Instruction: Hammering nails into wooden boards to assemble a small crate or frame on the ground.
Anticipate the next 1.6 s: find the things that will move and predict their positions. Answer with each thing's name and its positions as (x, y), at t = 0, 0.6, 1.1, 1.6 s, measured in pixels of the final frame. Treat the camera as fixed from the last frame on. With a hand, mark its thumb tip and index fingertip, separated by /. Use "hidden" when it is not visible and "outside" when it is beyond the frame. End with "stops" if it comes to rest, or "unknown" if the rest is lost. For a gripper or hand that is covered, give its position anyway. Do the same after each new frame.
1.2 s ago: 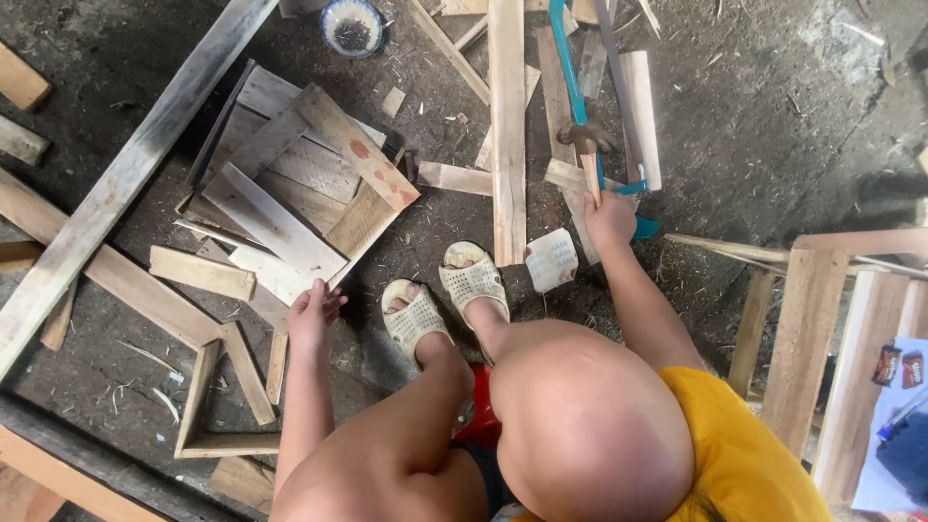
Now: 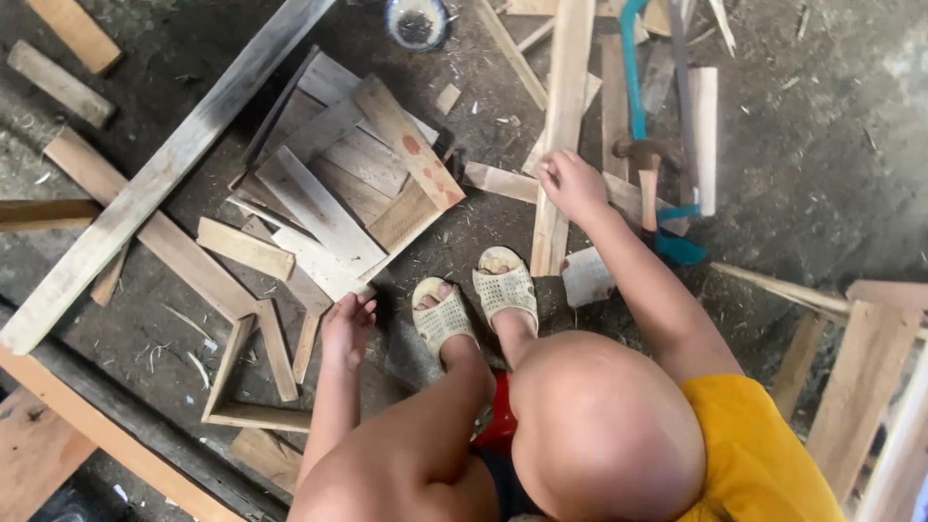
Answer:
right hand: (543, 178)/(550, 173) (514, 136)/(511, 128) (509, 142)/(511, 122) (452, 87)/(448, 51)

